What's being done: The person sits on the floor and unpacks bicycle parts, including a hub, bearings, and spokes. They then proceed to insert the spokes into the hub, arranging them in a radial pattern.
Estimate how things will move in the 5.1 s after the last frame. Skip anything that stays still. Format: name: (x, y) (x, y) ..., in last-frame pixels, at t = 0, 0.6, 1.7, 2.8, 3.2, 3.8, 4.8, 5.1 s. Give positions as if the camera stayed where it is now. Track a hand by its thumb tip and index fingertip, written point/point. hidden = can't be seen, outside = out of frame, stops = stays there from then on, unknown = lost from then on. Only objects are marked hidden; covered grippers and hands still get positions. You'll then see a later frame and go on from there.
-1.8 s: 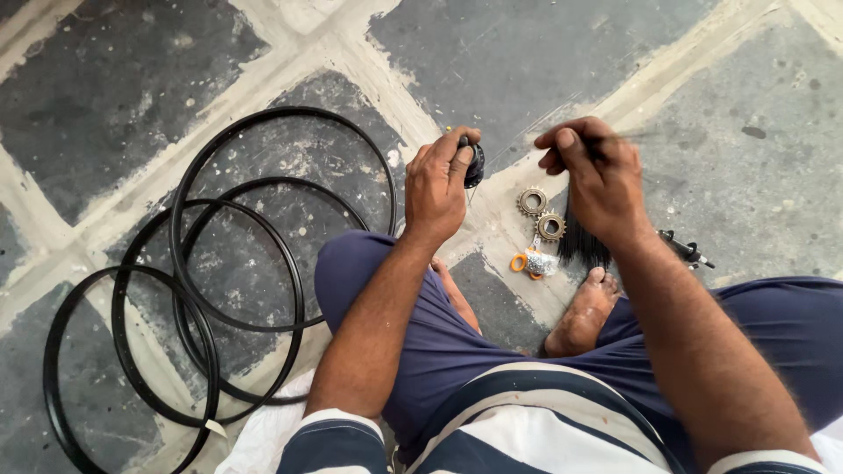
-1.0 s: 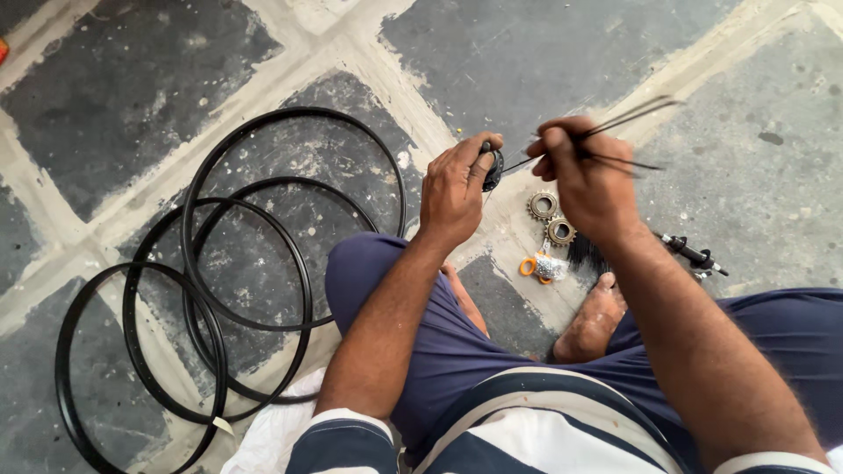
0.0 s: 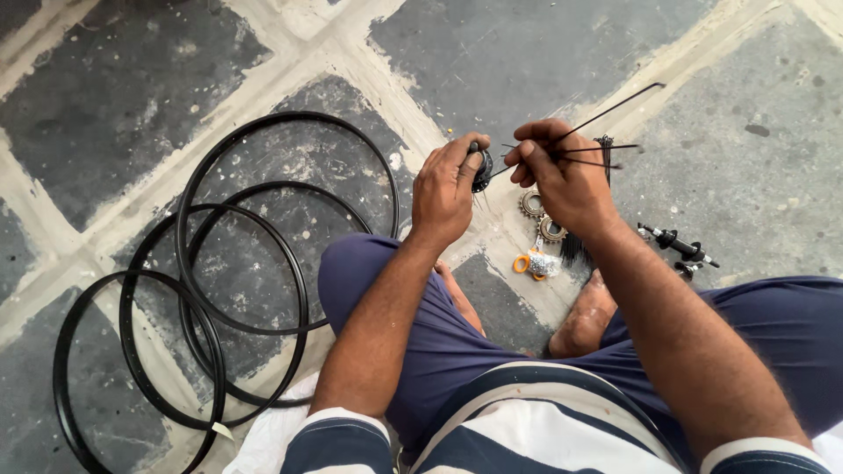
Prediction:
black bicycle hub: (479, 167) (479, 170) (475, 167) (479, 165) (484, 149) (482, 145) (489, 146) (489, 149)
small bunch of black spokes: (577, 144) (616, 131) (601, 133) hidden hidden hidden hidden hidden
bunch of black spokes: hidden hidden hidden hidden hidden (622, 213) (651, 96) (660, 102)
left hand: (476, 152)/(482, 139) (474, 152)/(482, 138) (470, 151)/(477, 140) (473, 155)/(480, 139) (471, 143)/(477, 127) (475, 138)/(480, 124) (488, 139)/(489, 124) (489, 139)/(490, 125)
right hand: (524, 144)/(516, 138) (569, 135)/(565, 122) (580, 113)/(546, 133) (570, 154)/(583, 135) (598, 206)/(612, 208) (617, 212)/(624, 211) (609, 111)/(607, 110) (619, 99)/(597, 106)

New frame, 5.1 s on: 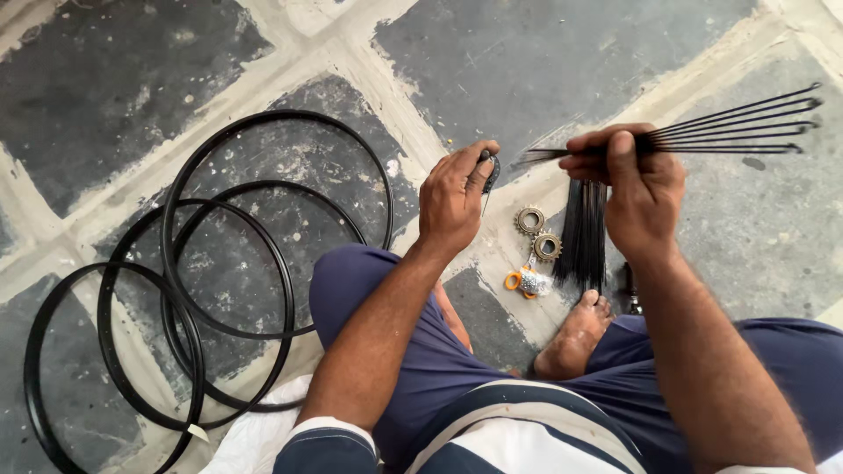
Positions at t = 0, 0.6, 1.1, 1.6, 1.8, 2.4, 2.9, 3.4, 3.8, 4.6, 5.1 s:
bunch of black spokes: (661, 140) (617, 124) (618, 105) (588, 116) (564, 128) (607, 103) (541, 143) (599, 110) (587, 128) (535, 150) (603, 109)
right hand: (622, 133)/(599, 137) (580, 121)/(564, 136) (574, 108)/(557, 127) (548, 122)/(538, 136) (525, 126)/(531, 134) (574, 99)/(557, 125) (512, 140)/(518, 141) (570, 104)/(554, 132) (550, 120)/(538, 134) (514, 152)/(517, 148) (572, 105)/(550, 134)

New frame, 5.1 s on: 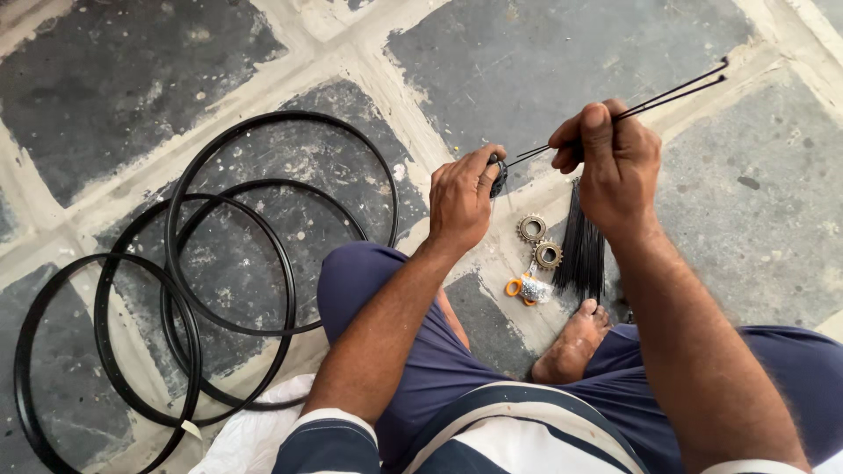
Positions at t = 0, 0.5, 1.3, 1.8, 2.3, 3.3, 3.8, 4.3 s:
black bicycle hub: (497, 175) (498, 176) (502, 183) (503, 172) (497, 162) (508, 168) (510, 173) (512, 186)
bunch of black spokes: (622, 116) (578, 143) (531, 159) hidden hidden hidden hidden hidden
single black spoke: hidden hidden hidden hidden hidden (643, 101) (518, 134) hidden
left hand: (495, 162)/(499, 148) (495, 166)/(501, 152) (499, 166)/(501, 152) (495, 164)/(500, 152) (495, 158)/(499, 144) (511, 160)/(514, 146) (510, 163)/(512, 147) (516, 167)/(518, 157)
right hand: (594, 109)/(568, 138) (548, 131)/(546, 131) (518, 156)/(515, 150) (592, 204)/(604, 204) (602, 247)/(602, 240) (600, 120)/(604, 120) (533, 147)/(530, 133) (498, 213)/(512, 164)

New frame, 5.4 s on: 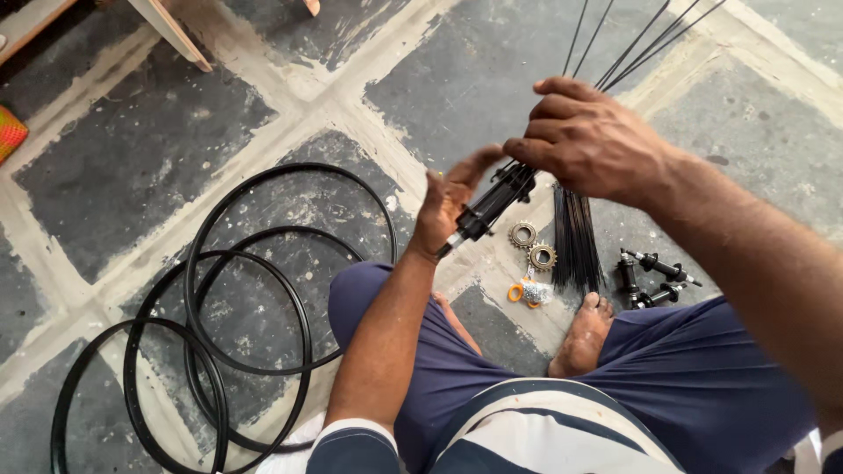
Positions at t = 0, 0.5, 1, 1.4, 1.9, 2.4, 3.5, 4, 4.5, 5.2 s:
black bicycle hub: (493, 203) (481, 195) (482, 185) (481, 193) (525, 128) (485, 197) (444, 217) (457, 220) (473, 231) (467, 248)
large bunch of black spokes: hidden hidden hidden hidden hidden hidden (610, 221) (734, 175) (668, 186) (555, 206)
left hand: (427, 174)/(491, 151) (441, 176)/(518, 177) (427, 169)/(492, 151) (435, 179)/(517, 182) (510, 181)/(494, 196) (470, 178)/(451, 185) (415, 201)/(392, 210) (429, 203)/(402, 210) (447, 208)/(418, 211) (446, 220)/(416, 213)
right hand: (532, 150)/(508, 144) (519, 164)/(499, 151) (521, 156)/(502, 141) (526, 154)/(501, 144) (548, 143)/(544, 125) (557, 256)/(572, 256) (602, 217)/(599, 221) (714, 183)/(706, 179) (796, 235)/(784, 233) (506, 205)/(497, 205)

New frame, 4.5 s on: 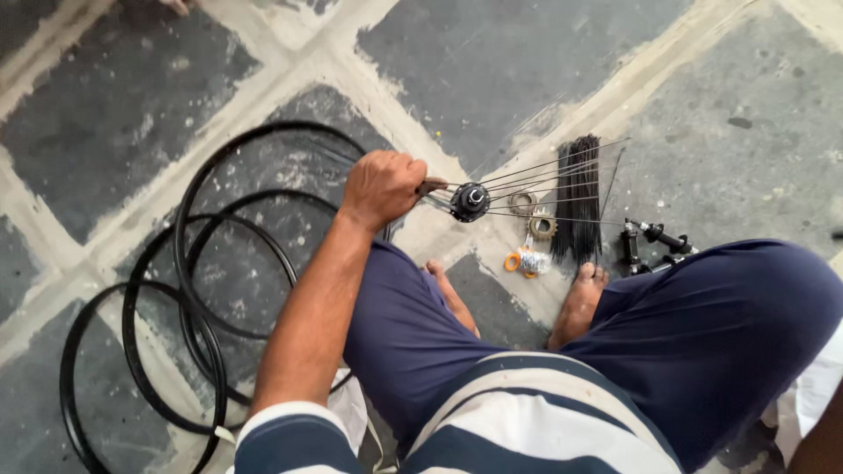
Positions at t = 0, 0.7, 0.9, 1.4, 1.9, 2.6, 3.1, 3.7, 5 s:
black bicycle hub: (470, 201) (463, 221) (462, 221) (454, 221) (456, 220) (456, 218) (458, 213) (460, 207) (460, 200)
large bunch of black spokes: (694, 152) (558, 179) (531, 189) (474, 208) (504, 179) (489, 190) (531, 167) (553, 152) (528, 166)
right hand: (842, 208)/(828, 205) (501, 178)/(492, 178) (480, 192)/(477, 189) (455, 216)/(457, 201) (474, 180)/(474, 177) (466, 189)/(470, 185) (491, 154)/(489, 157) (502, 145)/(497, 163) (487, 157)/(491, 175)

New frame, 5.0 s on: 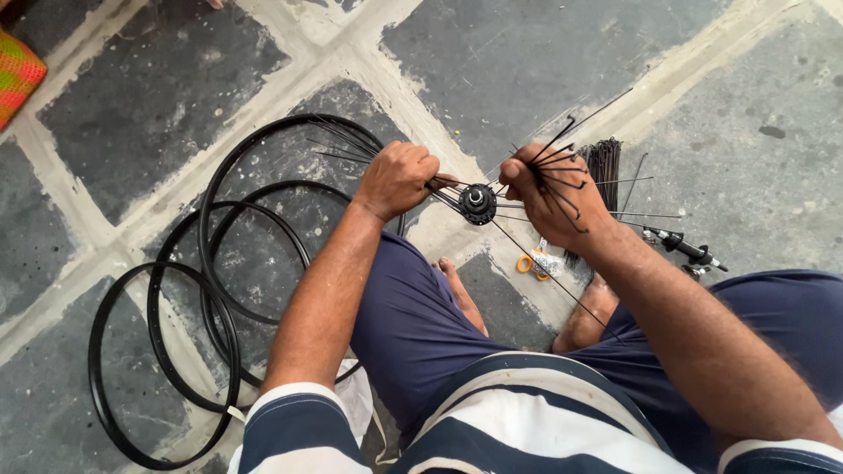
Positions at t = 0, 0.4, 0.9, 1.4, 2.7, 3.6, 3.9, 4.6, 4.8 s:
black bicycle hub: (477, 203) (476, 196) (478, 193) (479, 189) (477, 182) (480, 172) (480, 168) stops
large bunch of black spokes: (545, 171) (552, 174) (605, 130) (531, 148) (581, 138) (511, 119) (615, 128) (567, 137) (522, 150)
left hand: (452, 174)/(424, 176) (455, 172)/(421, 172) (450, 169)/(422, 171) (450, 164)/(421, 168) (447, 157)/(420, 163) (449, 153)/(422, 158) (444, 149)/(422, 156) (449, 149)/(422, 154) (451, 149)/(422, 153)
right hand: (505, 161)/(508, 180) (519, 155)/(521, 157) (549, 135)/(539, 136) (486, 143)/(507, 149) (545, 128)/(543, 132) (500, 135)/(522, 143) (559, 116)/(550, 132) (509, 129)/(514, 142) (479, 134)/(492, 141)

